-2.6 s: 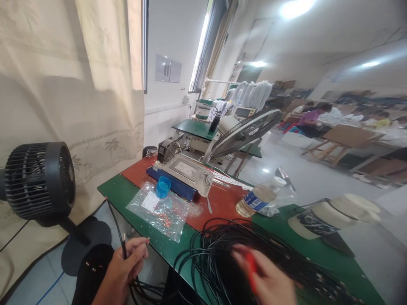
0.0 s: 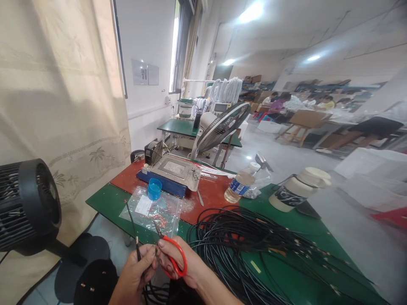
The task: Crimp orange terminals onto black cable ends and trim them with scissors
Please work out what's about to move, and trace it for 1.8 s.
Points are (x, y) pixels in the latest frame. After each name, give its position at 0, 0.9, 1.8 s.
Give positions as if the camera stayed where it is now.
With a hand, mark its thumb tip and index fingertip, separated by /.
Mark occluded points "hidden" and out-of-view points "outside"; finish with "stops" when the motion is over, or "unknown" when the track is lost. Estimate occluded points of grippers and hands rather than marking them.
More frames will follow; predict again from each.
left hand: (157, 247)/(156, 265) (155, 245)/(158, 255) unknown

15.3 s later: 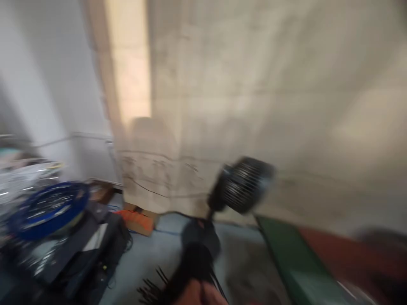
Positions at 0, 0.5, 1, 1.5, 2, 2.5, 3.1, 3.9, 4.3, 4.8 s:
black cable with stripped ends: hidden (244, 282) outside outside outside outside outside outside outside outside

